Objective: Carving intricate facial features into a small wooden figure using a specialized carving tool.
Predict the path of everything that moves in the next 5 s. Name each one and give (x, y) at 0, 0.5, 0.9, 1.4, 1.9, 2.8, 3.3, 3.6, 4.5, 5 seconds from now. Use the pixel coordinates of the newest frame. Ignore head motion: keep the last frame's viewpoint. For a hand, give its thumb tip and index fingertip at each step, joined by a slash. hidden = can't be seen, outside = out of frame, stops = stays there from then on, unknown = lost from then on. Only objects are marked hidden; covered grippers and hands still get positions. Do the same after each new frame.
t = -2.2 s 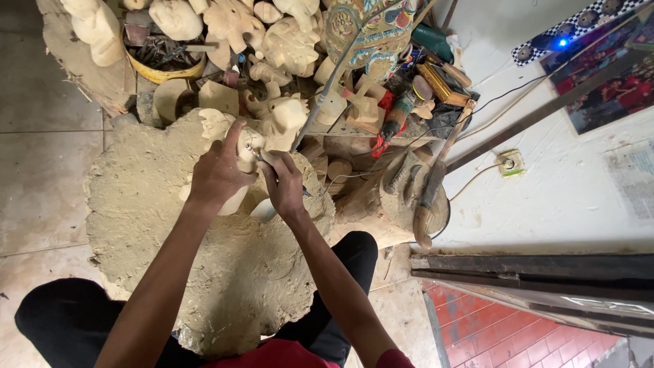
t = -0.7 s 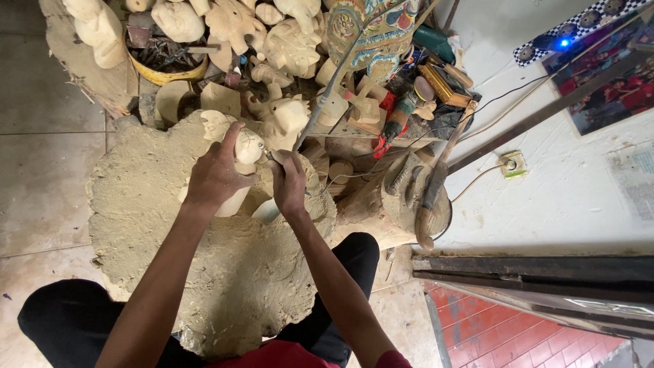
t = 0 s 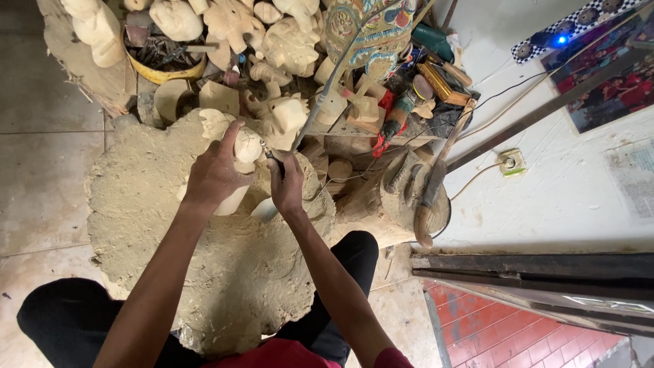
pale wooden figure: (242, 158) (240, 159) (236, 162) (232, 160) (227, 159) (233, 165) stops
corded rotary carving tool: (279, 166) (270, 174) (276, 171) (271, 176) (279, 171) (270, 181) (278, 174) (277, 173) (274, 172) (270, 170)
left hand: (253, 176)/(241, 124) (255, 178)/(243, 123) (251, 178)/(243, 123) (246, 179)/(240, 123) (240, 177)/(235, 122) (253, 176)/(237, 131) (257, 168)/(237, 136) (256, 168)/(235, 138) stops
right hand: (271, 157)/(271, 150) (260, 168)/(262, 159) (266, 164)/(268, 158) (261, 171)/(262, 164) (271, 166)/(273, 158) (260, 173)/(260, 165) (269, 165)/(268, 156) (268, 164)/(264, 156) (264, 166)/(262, 160) (259, 167)/(259, 164)

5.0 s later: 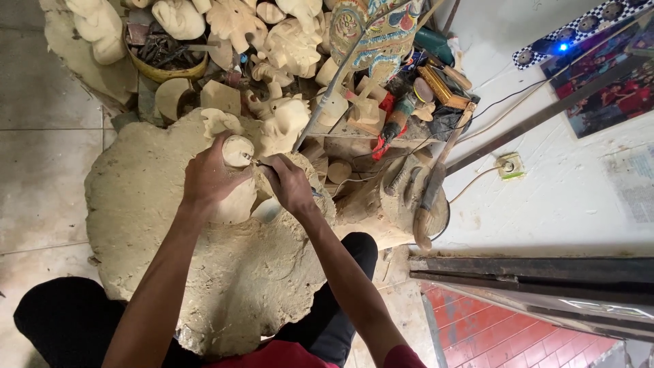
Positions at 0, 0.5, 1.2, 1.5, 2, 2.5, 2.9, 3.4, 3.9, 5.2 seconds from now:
left hand: (255, 166)/(232, 137) (254, 165)/(232, 135) (255, 168)/(233, 137) (256, 168)/(232, 137) (255, 169)/(234, 136) (255, 171)/(234, 137) (256, 171)/(234, 137) (262, 184)/(240, 130) (261, 185)/(237, 131) (253, 174)/(233, 132)

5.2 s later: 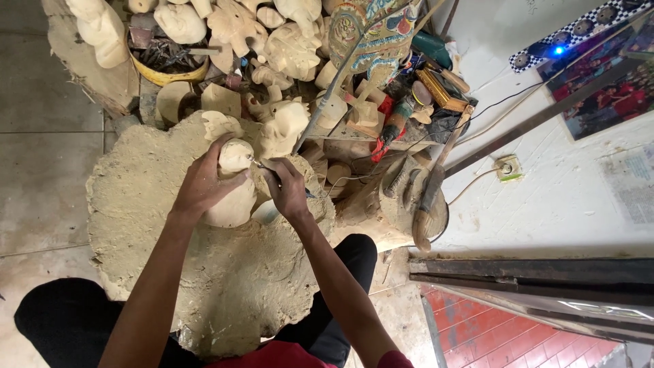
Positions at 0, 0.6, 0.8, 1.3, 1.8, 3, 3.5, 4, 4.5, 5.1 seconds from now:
corded rotary carving tool: (273, 175) (271, 169) (273, 170) (273, 173) (272, 174) (267, 180) (266, 180) (267, 175) (271, 165) (271, 152)
left hand: (253, 175)/(234, 133) (253, 173)/(230, 129) (254, 171)/(227, 137) (251, 170)/(224, 142) stops
right hand: (263, 168)/(263, 160) (260, 166)/(261, 157) (261, 168)/(263, 162) (260, 169)/(261, 163) (259, 171)/(259, 166) (252, 176)/(252, 171) (251, 177)/(253, 172) (248, 171)/(252, 169) (257, 167)/(259, 163) (257, 154)/(255, 149)

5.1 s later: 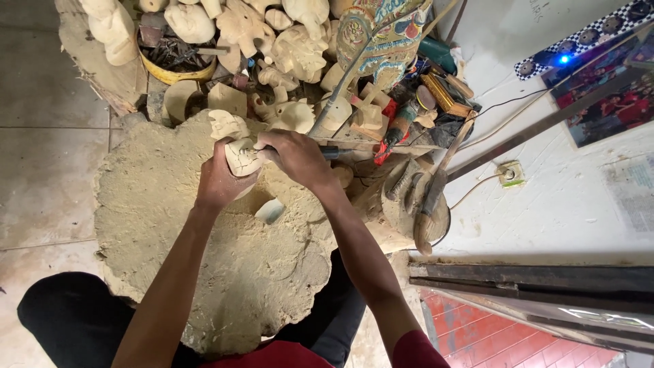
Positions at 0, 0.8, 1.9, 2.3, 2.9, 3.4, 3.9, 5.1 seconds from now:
corded rotary carving tool: (276, 151) (275, 154) (284, 161) (285, 163) (282, 171) (290, 170) (280, 175) (274, 180)
left hand: (259, 169)/(232, 142) (257, 170)/(231, 142) (255, 168)/(230, 141) (257, 166)/(231, 140) (257, 167)/(232, 140) (260, 179)/(242, 133) (259, 175)/(237, 139) (254, 174)/(231, 140)
right hand: (262, 152)/(261, 147) (263, 159)/(259, 154) (269, 164)/(270, 159) (271, 164)/(270, 158) (267, 168)/(267, 162) (278, 169)/(278, 163) (267, 174)/(269, 168) (262, 178)/(263, 172)

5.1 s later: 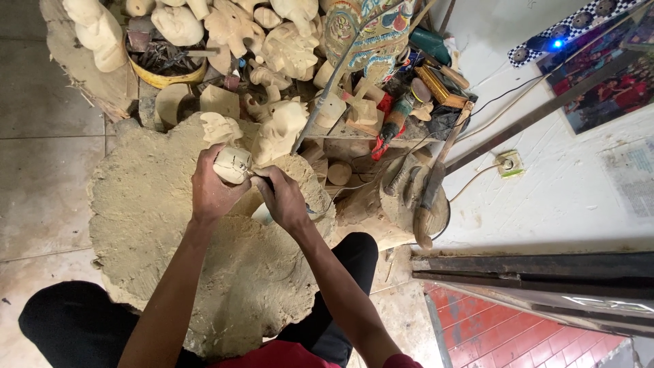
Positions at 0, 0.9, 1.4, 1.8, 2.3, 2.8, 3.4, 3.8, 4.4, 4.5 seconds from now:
left hand: (247, 176)/(222, 143) (248, 176)/(221, 145) (247, 175)/(222, 143) (246, 182)/(219, 145) (246, 188)/(215, 152) (252, 188)/(236, 129) (238, 192)/(237, 141) (236, 192)/(232, 137) stops
right hand: (254, 179)/(256, 173) (260, 172)/(259, 165) (256, 177)/(257, 172) (254, 184)/(256, 178) (252, 187)/(256, 181) (268, 178)/(270, 172) (262, 174)/(263, 170) (250, 179)/(252, 174) (255, 174)/(258, 170) (255, 172)/(259, 168)

